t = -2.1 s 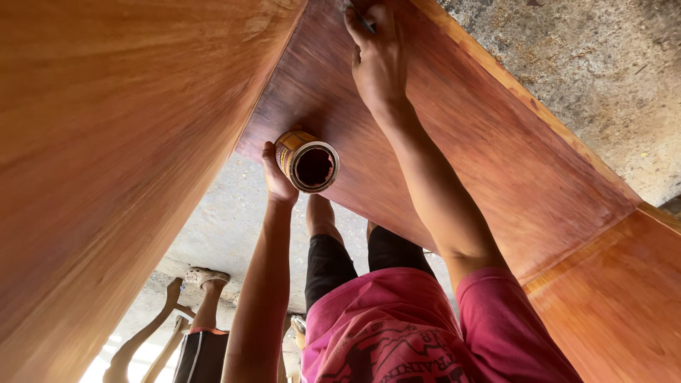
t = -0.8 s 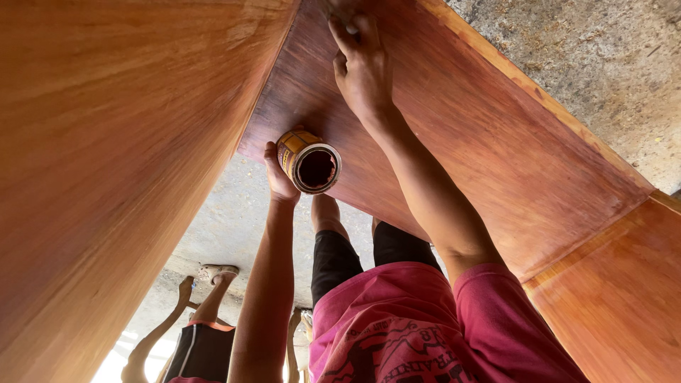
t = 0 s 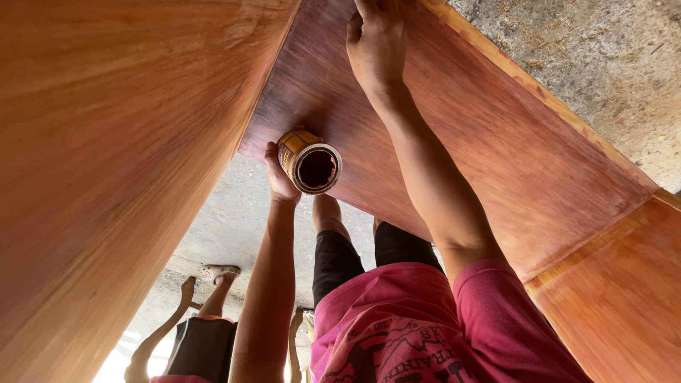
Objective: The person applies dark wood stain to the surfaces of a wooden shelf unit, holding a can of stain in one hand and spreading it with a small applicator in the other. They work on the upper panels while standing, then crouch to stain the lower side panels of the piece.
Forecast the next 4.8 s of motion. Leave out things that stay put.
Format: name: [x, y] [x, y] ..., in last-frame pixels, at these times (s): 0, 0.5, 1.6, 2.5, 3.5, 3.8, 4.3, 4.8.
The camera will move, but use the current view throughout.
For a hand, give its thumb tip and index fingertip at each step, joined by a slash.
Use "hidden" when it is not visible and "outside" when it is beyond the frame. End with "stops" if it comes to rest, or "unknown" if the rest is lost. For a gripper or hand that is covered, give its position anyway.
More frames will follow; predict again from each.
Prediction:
yellow tin can of wood stain: [310, 163] [310, 162] [309, 161] [291, 207] [297, 214] [294, 220] [298, 223] [304, 227]
small knife applicator with dark handle: hidden hidden outside [301, 41] [321, 29] [319, 32] [316, 36] [313, 45]
left hand: [266, 142]/[299, 128] [266, 141]/[301, 126] [266, 139]/[302, 125] [267, 186]/[299, 167] [269, 192]/[301, 174] [268, 198]/[300, 182] [271, 201]/[302, 185] [276, 203]/[308, 187]
right hand: [363, 12]/outside [369, 20]/outside [345, 31]/outside [294, 55]/[300, 24] [323, 36]/[302, 16] [358, 37]/[339, 13] [337, 63]/[318, 37] [337, 68]/[321, 48]

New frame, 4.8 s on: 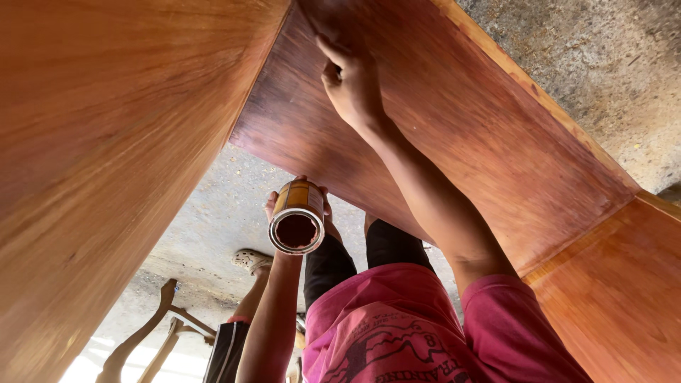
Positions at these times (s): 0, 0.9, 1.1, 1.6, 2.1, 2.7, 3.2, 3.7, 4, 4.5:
yellow tin can of wood stain: [298, 218] [292, 181] [292, 163] [307, 162] [302, 163] [294, 178] [291, 179] [291, 180] [292, 180] [288, 208]
small knife applicator with dark handle: [314, 29] [367, 93] [373, 150] [341, 163] [346, 177] hidden hidden [313, 33] [310, 46] [295, 50]
left hand: [270, 193]/[303, 177] [248, 167]/[279, 142] [249, 158]/[274, 132] [263, 158]/[284, 133] [258, 161]/[279, 135] [264, 169]/[288, 144] [259, 166]/[287, 142] [259, 166]/[288, 142] [258, 168]/[287, 144] [253, 191]/[282, 169]
right hand: [338, 54]/[323, 32] [387, 111]/[382, 91] [395, 166]/[395, 146] [364, 174]/[352, 156] [361, 183]/[356, 171] [354, 53]/[341, 27] [347, 42]/[327, 16] [328, 63]/[308, 33] [327, 77]/[311, 55] [312, 82]/[295, 54]

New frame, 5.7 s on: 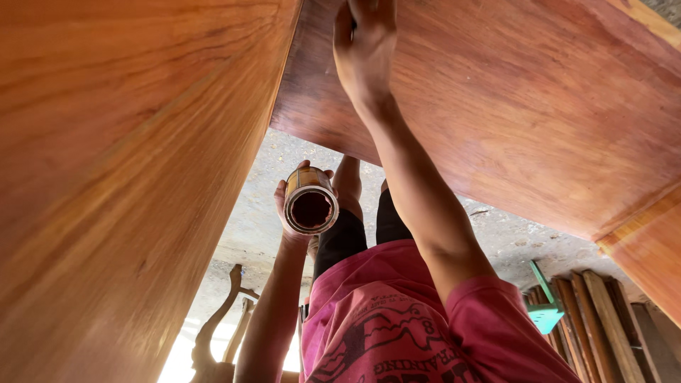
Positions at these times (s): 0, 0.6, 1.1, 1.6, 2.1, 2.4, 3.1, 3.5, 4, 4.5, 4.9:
yellow tin can of wood stain: [311, 201] [308, 200] [309, 202] [331, 209] [333, 210] [341, 213] [353, 175] [369, 166] [374, 167] [343, 198] [338, 219]
small knife applicator with dark handle: hidden hidden [323, 52] hidden hidden hidden [421, 166] [417, 170] [421, 143] [425, 115] [360, 51]
left hand: [279, 182]/[307, 161] [279, 180]/[306, 159] [278, 183]/[307, 161] [298, 191]/[325, 168] [301, 195]/[327, 169] [309, 197]/[333, 173] [309, 178]/[330, 148] [323, 172]/[343, 140] [326, 173]/[343, 140] [303, 201]/[324, 169] [298, 212]/[323, 186]
right hand: [349, 11]/[342, 4] outside [343, 65]/[323, 32] [363, 12]/outside outside/[386, 2] unknown

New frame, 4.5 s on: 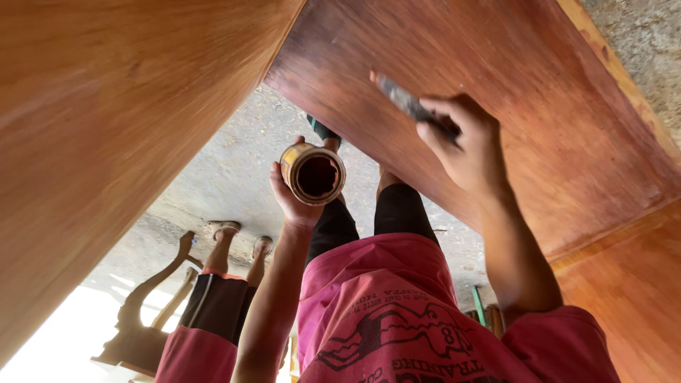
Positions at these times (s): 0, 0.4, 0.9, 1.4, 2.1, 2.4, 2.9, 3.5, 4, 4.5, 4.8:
yellow tin can of wood stain: [313, 173] [304, 193] [269, 194] [267, 191] [250, 184] [245, 185] [227, 191] [236, 197] [239, 201] [253, 205] [256, 203]
small knife applicator with dark handle: [410, 104] [364, 31] hidden hidden [294, 48] [310, 39] [305, 46] hidden hidden hidden [297, 101]
left hand: [273, 165]/[302, 140] [265, 177]/[297, 158] [229, 177]/[264, 159] [228, 169]/[264, 154] [217, 168]/[252, 151] [213, 169]/[247, 152] [210, 177]/[235, 160] [221, 185]/[246, 163] [216, 183]/[248, 167] [224, 184]/[261, 169] [229, 179]/[267, 164]
right hand: [419, 126]/[422, 105] [368, 46]/[367, 18] [345, 33]/[330, 9] [348, 28]/[339, 14] [297, 76]/[290, 52] [308, 38]/[307, 10] [301, 60]/[305, 35] [307, 45]/[319, 10] [329, 42]/[335, 10] [297, 58]/[295, 25] [301, 121]/[303, 91]

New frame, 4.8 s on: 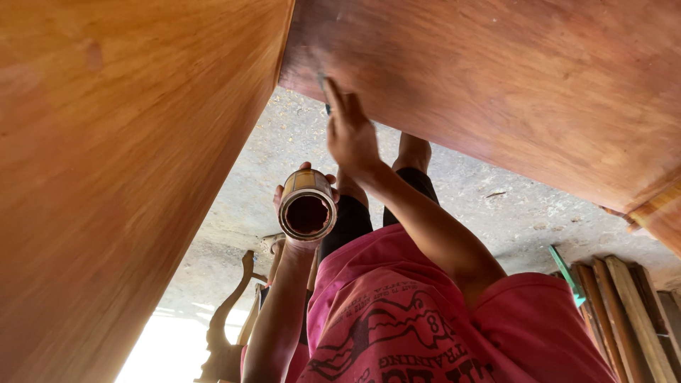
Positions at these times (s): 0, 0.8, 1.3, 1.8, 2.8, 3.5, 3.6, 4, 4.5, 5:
yellow tin can of wood stain: [308, 205] [348, 200] [371, 199] [377, 216] [362, 316] outside outside [408, 382] [312, 340] [281, 284]
small knife applicator with dark handle: [323, 85] [339, 37] [350, 6] [343, 14] [417, 245] [368, 97] [356, 82] [362, 157] [379, 157] [416, 247]
left hand: [275, 187]/[308, 163] [308, 183]/[340, 155] [332, 188]/[358, 156] [338, 209]/[360, 175] [336, 316]/[348, 295] [370, 380]/[362, 369] outside/[370, 371] [387, 376]/[371, 363] [299, 339]/[290, 317] [248, 290]/[278, 276]

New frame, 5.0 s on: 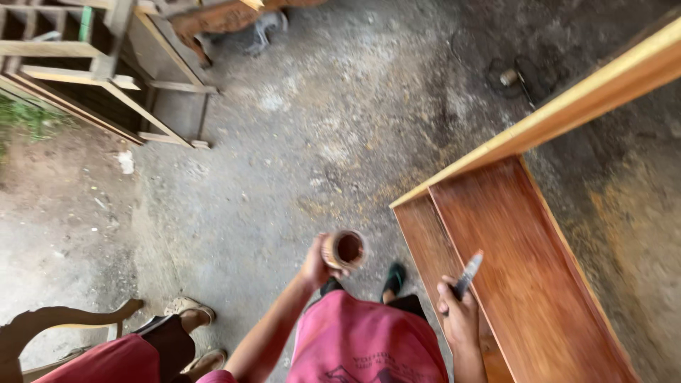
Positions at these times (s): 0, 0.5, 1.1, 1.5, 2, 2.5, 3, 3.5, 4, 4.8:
yellow tin can of wood stain: [345, 250] [349, 285] [356, 266] [402, 251] [380, 235] [367, 218] [368, 215] [365, 211] stops
small knife applicator with dark handle: [466, 278] [377, 268] [457, 239] [488, 222] [453, 184] [451, 178] [448, 178] [427, 186] [433, 180] [421, 183]
left hand: [322, 233]/[352, 242] [328, 267]/[351, 271] [355, 240]/[373, 254] [398, 222]/[411, 237] [378, 212]/[392, 229] [367, 197]/[382, 214] [369, 193]/[383, 211] stops
right hand: [441, 284]/[443, 275] [360, 291]/[369, 254] [454, 243]/[458, 234] [485, 231]/[492, 222] [448, 196]/[455, 186] [445, 191]/[451, 181] [442, 191]/[448, 182] [421, 195]/[427, 188] [422, 191]/[432, 184] [405, 191]/[420, 183]

